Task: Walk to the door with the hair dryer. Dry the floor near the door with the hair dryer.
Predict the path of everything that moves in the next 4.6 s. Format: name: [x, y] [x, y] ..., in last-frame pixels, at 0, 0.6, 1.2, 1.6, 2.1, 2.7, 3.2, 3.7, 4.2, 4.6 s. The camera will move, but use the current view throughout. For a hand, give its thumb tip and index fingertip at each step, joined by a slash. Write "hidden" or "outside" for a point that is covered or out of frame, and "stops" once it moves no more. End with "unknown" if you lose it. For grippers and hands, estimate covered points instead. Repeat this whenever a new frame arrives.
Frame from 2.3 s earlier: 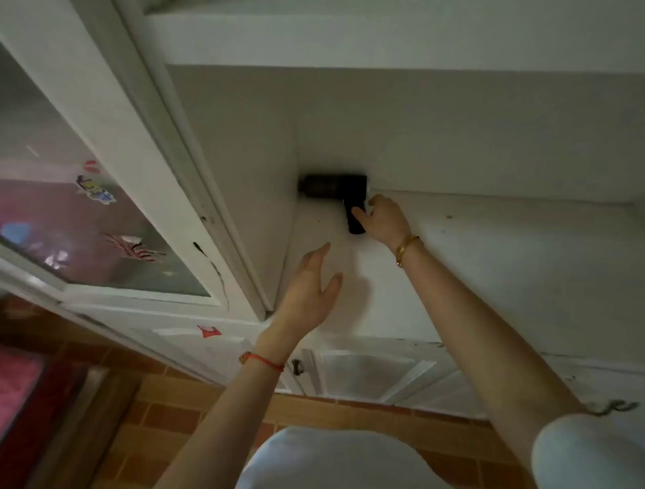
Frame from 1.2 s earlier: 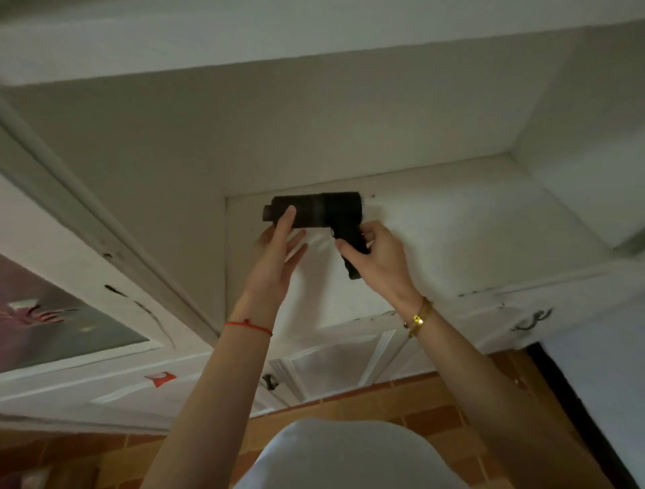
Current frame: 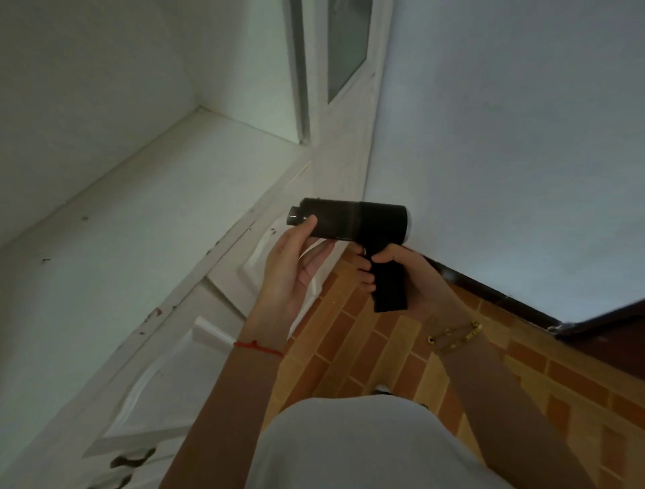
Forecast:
black handheld hair dryer: [364, 223] [505, 183] [495, 111] [479, 97] [478, 93] [432, 132] [385, 218] [354, 270] [340, 286] [342, 287]
left hand: [316, 221]/[322, 217] [454, 182]/[446, 184] [457, 110]/[447, 120] [444, 99]/[435, 110] [444, 99]/[433, 108] [400, 146]/[398, 155] [348, 243]/[347, 246] [337, 301]/[330, 297] [345, 312]/[325, 304] [346, 313]/[324, 305]
right hand: [366, 260]/[358, 253] [492, 210]/[484, 215] [482, 134]/[475, 144] [466, 121]/[464, 128] [468, 116]/[462, 123] [432, 138]/[428, 158] [382, 226]/[385, 232] [353, 277]/[354, 275] [340, 292]/[342, 289] [342, 293]/[341, 289]

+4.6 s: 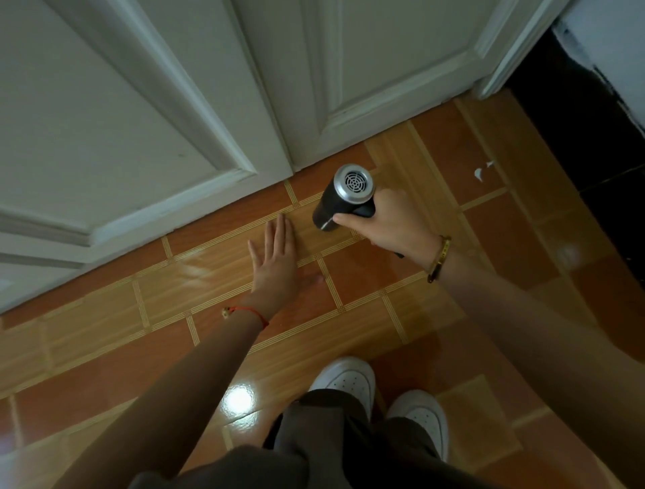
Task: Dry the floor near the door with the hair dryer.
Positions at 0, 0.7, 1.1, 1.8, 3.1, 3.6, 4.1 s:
black handheld hair dryer: [345, 197] [522, 179] [539, 191] [559, 154] [490, 97] [464, 115] [376, 161]
left hand: [325, 275]/[284, 218] [426, 243]/[416, 173] [444, 247]/[423, 183] [441, 245]/[423, 183] [396, 225]/[387, 175] [382, 232]/[374, 183] [349, 249]/[335, 201]
right hand: [335, 217]/[343, 203] [497, 191]/[511, 194] [515, 201]/[524, 209] [531, 163]/[558, 152] [466, 102]/[479, 108] [439, 126]/[452, 129] [357, 176]/[372, 170]

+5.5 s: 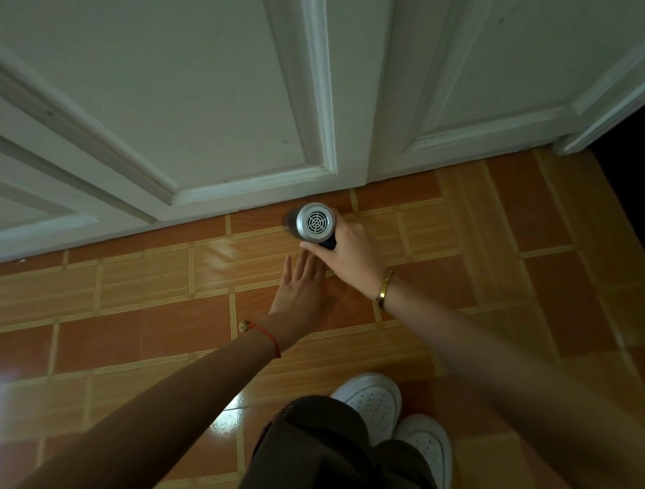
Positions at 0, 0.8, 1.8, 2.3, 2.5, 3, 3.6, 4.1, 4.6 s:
black handheld hair dryer: [313, 224] [470, 188] [544, 193] [561, 276] [554, 295] [596, 259] [608, 187] outside outside
left hand: [336, 289]/[326, 247] [416, 268]/[415, 218] [464, 258]/[460, 206] [459, 264]/[482, 217] [474, 271]/[491, 221] [492, 288]/[507, 227] [533, 277]/[540, 221] [555, 305]/[567, 248] [575, 349]/[597, 293]
right hand: [300, 240]/[318, 208] [452, 199]/[472, 189] [522, 205]/[543, 195] [541, 290]/[554, 277] [536, 308]/[550, 301] [570, 261]/[613, 250] [596, 196]/outside [642, 259]/outside outside

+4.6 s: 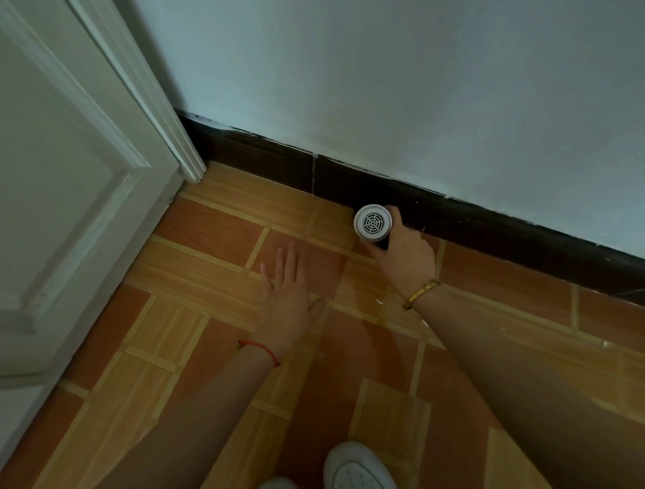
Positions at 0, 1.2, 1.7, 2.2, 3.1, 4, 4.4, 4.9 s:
black handheld hair dryer: [373, 225] [433, 284] [475, 291] [479, 302] [509, 291] [585, 294] [572, 320] outside
left hand: [327, 291]/[298, 247] [379, 338]/[359, 270] [383, 333]/[364, 266] [406, 349]/[400, 274] [436, 347]/[431, 271] [432, 348]/[433, 271] [462, 358]/[473, 286] [501, 386]/[510, 317]
right hand: [361, 234]/[384, 207] [415, 300]/[432, 278] [455, 306]/[474, 285] [461, 318]/[478, 295] [487, 300]/[515, 272] [559, 301]/[584, 287] [553, 333]/[573, 316] [626, 365]/outside

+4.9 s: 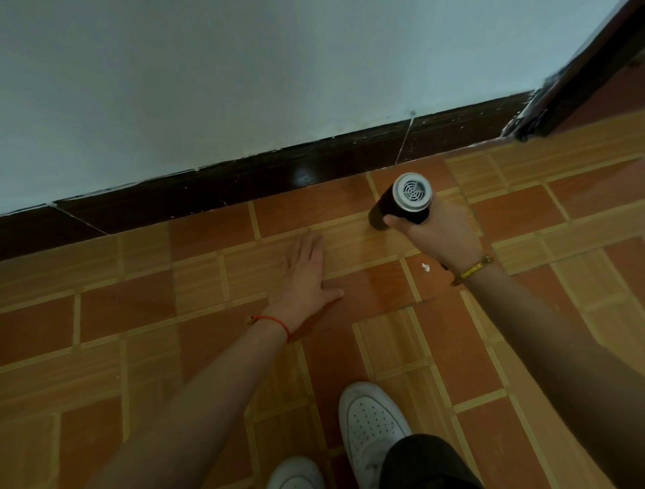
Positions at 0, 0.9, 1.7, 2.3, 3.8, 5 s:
black handheld hair dryer: [404, 200] [476, 248] [446, 193] [437, 164] [509, 153] [523, 250]
left hand: [342, 289]/[320, 232] [401, 294]/[384, 233] [379, 271]/[371, 210] [403, 247]/[385, 193] [463, 215]/[445, 177] [447, 294]/[438, 236]
right hand: [384, 218]/[405, 195] [455, 260]/[479, 250] [424, 201]/[449, 186] [417, 171]/[437, 161] [490, 159]/[507, 161] [502, 258]/[522, 257]

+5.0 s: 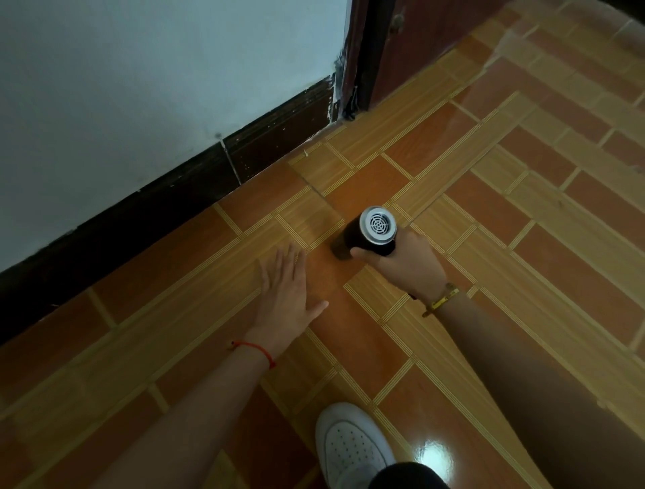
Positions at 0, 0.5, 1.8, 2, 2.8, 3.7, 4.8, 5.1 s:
black handheld hair dryer: [368, 232] [393, 233] [200, 295] [177, 269] [54, 303] outside outside outside
left hand: [329, 297]/[300, 244] [327, 314]/[293, 255] [192, 361]/[128, 320] [169, 384]/[100, 345] [154, 419]/[75, 387] outside outside outside
right hand: [351, 248]/[373, 237] [373, 247]/[401, 227] [191, 327]/[201, 284] [164, 298]/[179, 254] [41, 335]/[53, 280] outside outside outside

